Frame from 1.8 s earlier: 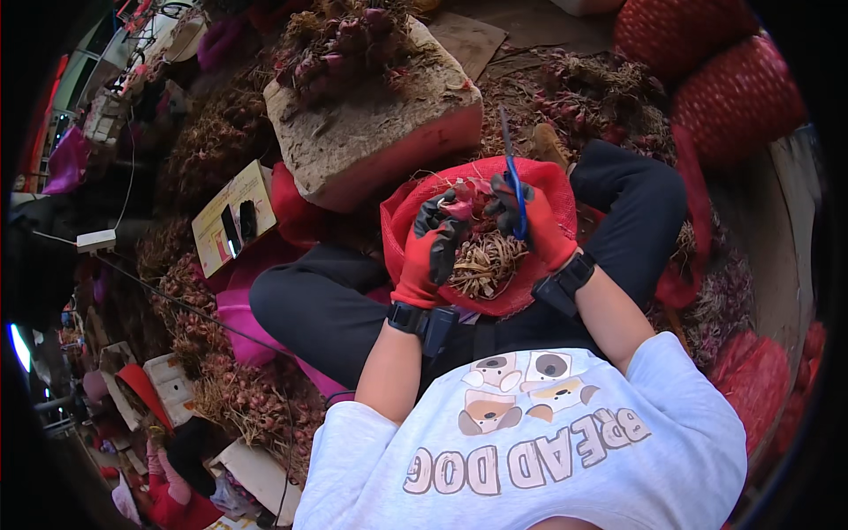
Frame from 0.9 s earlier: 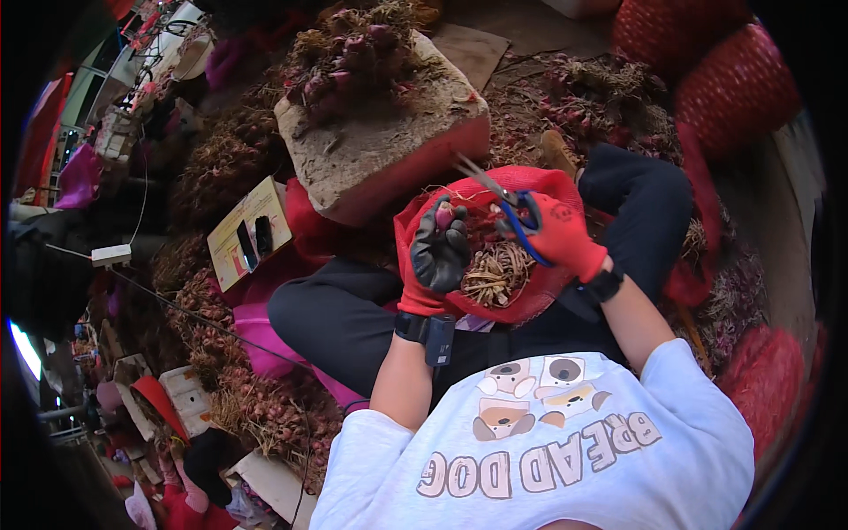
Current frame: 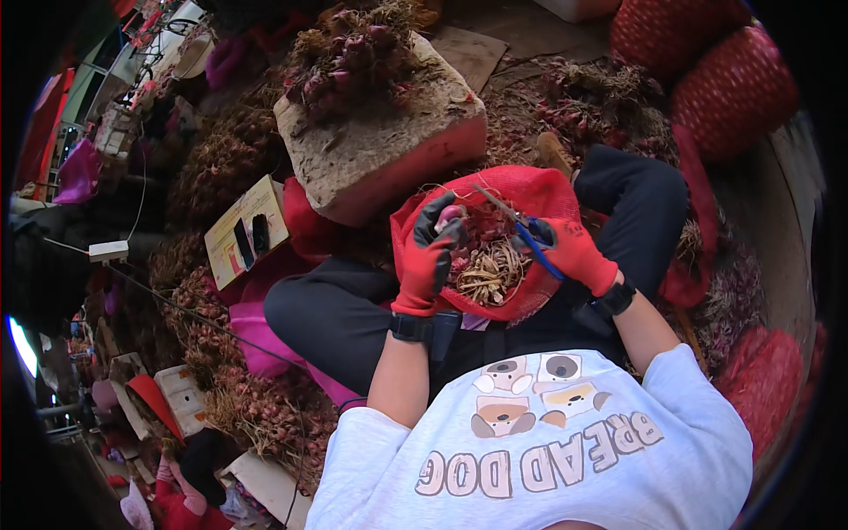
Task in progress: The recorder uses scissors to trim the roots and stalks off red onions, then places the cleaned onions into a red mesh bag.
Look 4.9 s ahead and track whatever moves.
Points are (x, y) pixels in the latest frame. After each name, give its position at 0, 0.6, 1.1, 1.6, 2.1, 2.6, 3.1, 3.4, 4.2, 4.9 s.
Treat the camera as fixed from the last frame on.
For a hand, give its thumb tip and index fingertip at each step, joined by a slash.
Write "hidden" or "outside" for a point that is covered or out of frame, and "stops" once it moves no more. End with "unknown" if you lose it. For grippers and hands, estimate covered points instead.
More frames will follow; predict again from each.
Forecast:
blue-handled scissors: (518, 221) (507, 210) (514, 187) (554, 145) (558, 158) (486, 184) (501, 185) (494, 212) (494, 201) (528, 168)
small red onion: (450, 219) (431, 256) hidden hidden hidden hidden hidden hidden hidden hidden
red onion cluster with stalks: hidden hidden hidden hidden (392, 103) (480, 217) (481, 228) (477, 231) (472, 223) (470, 233)
left hand: (455, 222)/(448, 196) (440, 263)/(423, 225) (355, 388)/(345, 377) (345, 154)/(336, 132) (411, 117)/(391, 96) (476, 249)/(465, 200) (471, 240)/(477, 226) (475, 236)/(472, 219) (454, 243)/(468, 236) (443, 231)/(446, 229)
right hand: (521, 245)/(520, 237) (503, 231)/(487, 228) (511, 217)/(498, 217) (543, 166)/(536, 157) (545, 172)/(547, 156) (487, 216)/(476, 207) (496, 222)/(488, 220) (489, 224)/(489, 218) (490, 226)/(485, 212) (526, 186)/(514, 185)

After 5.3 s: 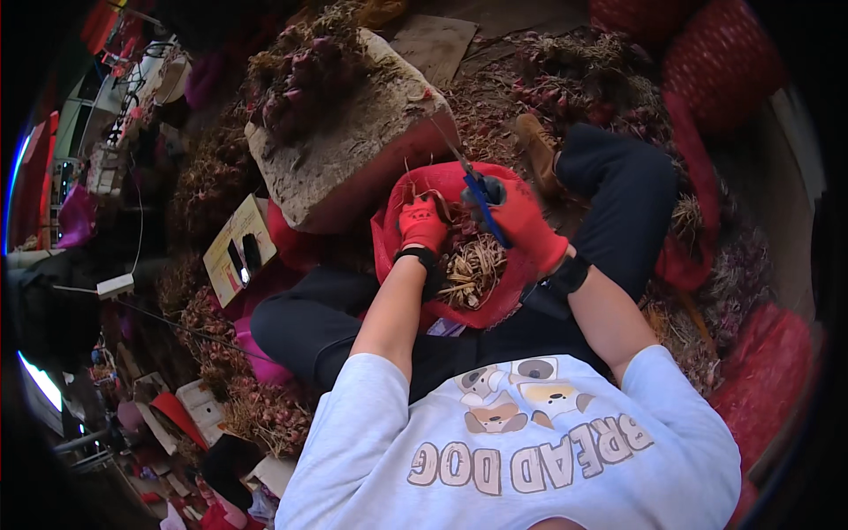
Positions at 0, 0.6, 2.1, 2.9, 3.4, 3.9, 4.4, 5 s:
blue-handled scissors: (472, 179) (445, 218) (484, 276) (474, 264) (476, 269) (473, 252) (482, 250) (483, 254)
red onion cluster with stalks: (436, 203) (432, 247) (403, 249) (416, 252) (428, 255) (434, 257) (415, 250) (421, 253)
left hand: (437, 223)/(428, 203) (423, 248)/(422, 233) (384, 248)/(396, 235) (426, 257)/(416, 239) (419, 252)/(422, 247) (413, 245)/(428, 237) (391, 246)/(401, 240) (401, 247)/(414, 246)
right hand: (469, 199)/(461, 191) (446, 241)/(434, 231) (495, 305)/(498, 281) (476, 289)/(491, 259) (474, 279)/(491, 272) (475, 274)/(490, 246) (483, 273)/(497, 254) (487, 275)/(501, 252)

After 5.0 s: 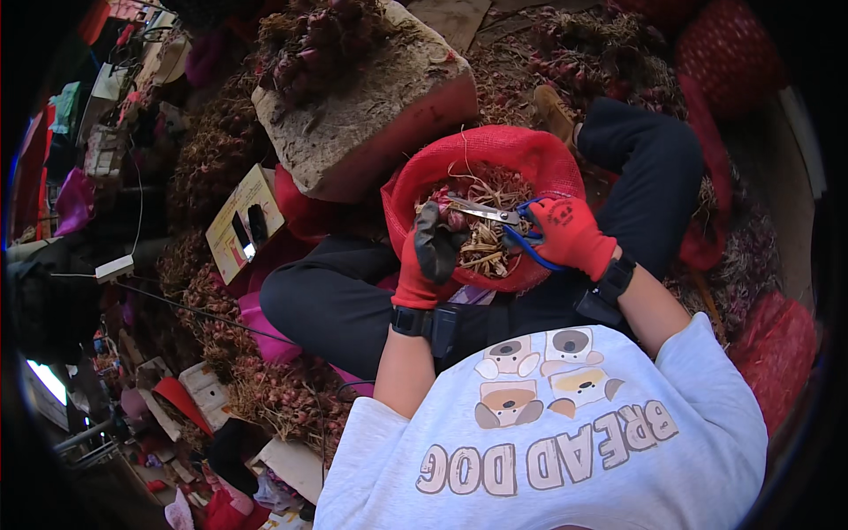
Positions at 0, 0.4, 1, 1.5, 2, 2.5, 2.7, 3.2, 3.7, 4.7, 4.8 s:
blue-handled scissors: (511, 219) (509, 221) (510, 208) (508, 207) (509, 214) (508, 224) (505, 230) (502, 229) (507, 226) (511, 188) (487, 174)
red onion cluster with stalks: (449, 215) (447, 210) (440, 202) (441, 195) (432, 208) (436, 221) (436, 229) (441, 228) (435, 225) (453, 215) (463, 209)
left hand: (427, 209)/(441, 208) (434, 212)/(448, 202) (429, 211)/(431, 188) (426, 208)/(426, 186) (409, 206)/(417, 184) (434, 220)/(423, 191) (438, 224)/(416, 197) (445, 220)/(424, 196) (435, 217)/(424, 192) (444, 214)/(441, 195) (448, 208)/(454, 196)
right hand: (516, 241)/(530, 217) (511, 235)/(528, 229) (519, 227)/(532, 204) (511, 231)/(521, 209) (524, 232)/(528, 211) (526, 242)/(535, 220) (521, 248)/(529, 228) (512, 246)/(526, 230) (509, 249)/(525, 228) (508, 219)/(507, 208) (487, 209)/(478, 202)

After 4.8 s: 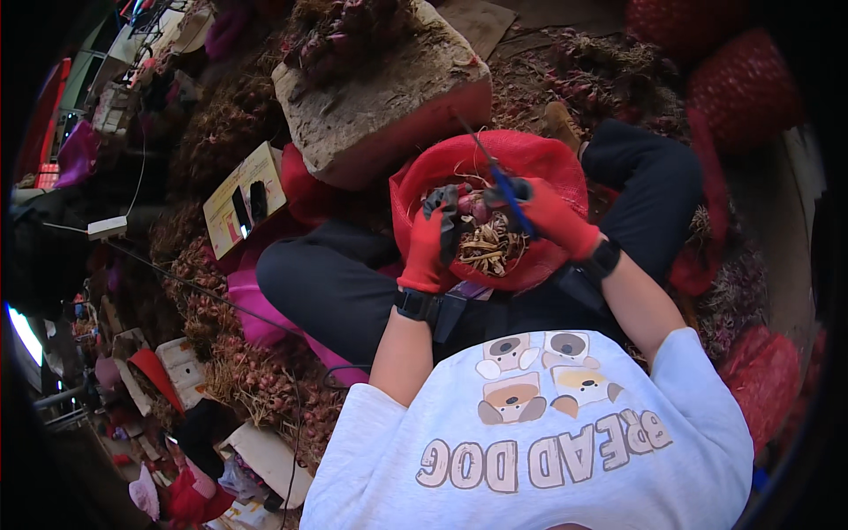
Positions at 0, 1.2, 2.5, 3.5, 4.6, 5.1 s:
blue-handled scissors: (498, 174) (480, 166) (514, 149) (482, 162) (511, 159) (510, 152)
red onion cluster with stalks: (472, 204) (465, 201) (500, 171) (462, 200) (489, 191) (481, 191)
left hand: (457, 202)/(463, 192) (466, 209)/(461, 199) (475, 216)/(471, 202) (451, 222)/(451, 196) (478, 215)/(475, 195) (447, 192)/(462, 178)
right hand: (496, 206)/(486, 199) (479, 188)/(470, 178) (510, 156)/(502, 167) (488, 182)/(474, 185) (501, 171)/(496, 174) (500, 169)/(486, 174)

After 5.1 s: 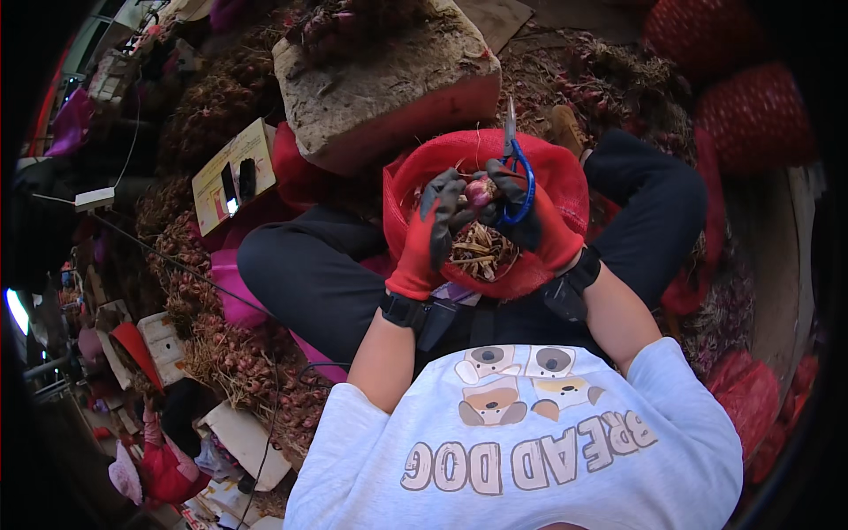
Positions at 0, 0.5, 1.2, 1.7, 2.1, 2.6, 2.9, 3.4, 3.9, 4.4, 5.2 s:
blue-handled scissors: (514, 155) (482, 168) (495, 150) (468, 178) (495, 146) (477, 162) (502, 150) (485, 155) (485, 159) (481, 164) (476, 181)
red onion cluster with stalks: (478, 192) (469, 202) (468, 194) (457, 201) (461, 207) (463, 219) (467, 199) (454, 193) (463, 199) (448, 191) (453, 207)
left hand: (443, 190)/(459, 176) (462, 215)/(471, 199) (457, 198)/(471, 177) (454, 217)/(458, 198) (445, 204)/(463, 197) (471, 215)/(478, 197) (469, 217)/(474, 196) (433, 188)/(448, 180) (462, 225)/(465, 199) (428, 196)/(448, 176) (435, 197)/(446, 190)
right hand: (501, 171)/(486, 175) (480, 189)/(475, 180) (489, 187)/(478, 174) (474, 204)/(468, 188) (492, 184)/(477, 184) (480, 201)/(466, 191) (489, 189)/(478, 179) (478, 185)/(472, 174) (478, 183)/(470, 174) (479, 191)/(474, 181) (472, 210)/(464, 197)

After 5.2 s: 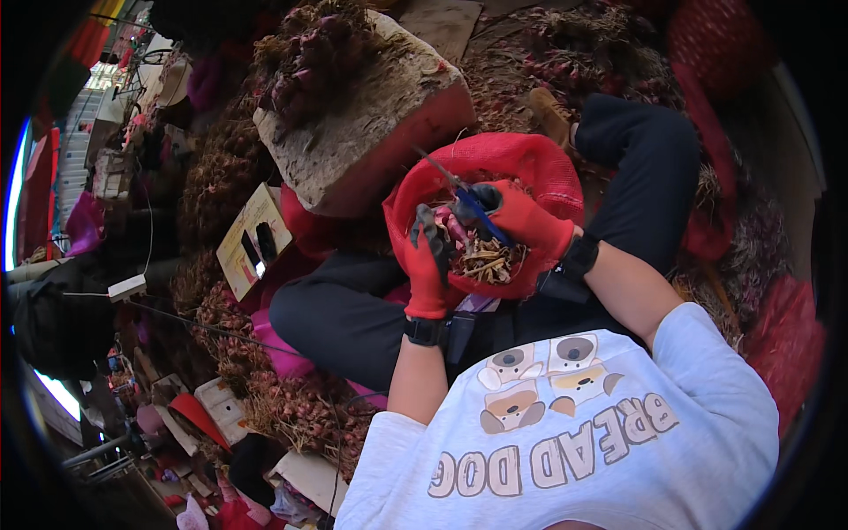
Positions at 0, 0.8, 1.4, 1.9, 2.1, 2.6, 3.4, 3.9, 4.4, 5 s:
blue-handled scissors: (462, 192) (510, 226) (501, 230) (448, 185) (460, 171) (484, 147) (469, 169) (492, 196) (518, 216) (516, 220)
red onion cluster with stalks: (449, 223) (423, 217) (430, 220) (438, 218) (444, 220) (456, 205) (430, 201) (418, 208) (430, 210) (439, 213)
left hand: (432, 218)/(441, 208) (432, 219)/(421, 196) (433, 215)/(429, 197) (431, 217)/(436, 197) (444, 220)/(441, 202) (445, 220)/(459, 206) (430, 217)/(418, 185) (418, 217)/(415, 200) (420, 215)/(422, 196) (429, 216)/(433, 199)
right hand: (465, 221)/(457, 211) (526, 241)/(523, 225) (515, 240)/(517, 231) (449, 212)/(442, 196) (452, 202)/(446, 192) (474, 191)/(459, 184) (464, 192)/(463, 182) (504, 219)/(501, 199) (535, 237)/(530, 217) (531, 237)/(529, 221)

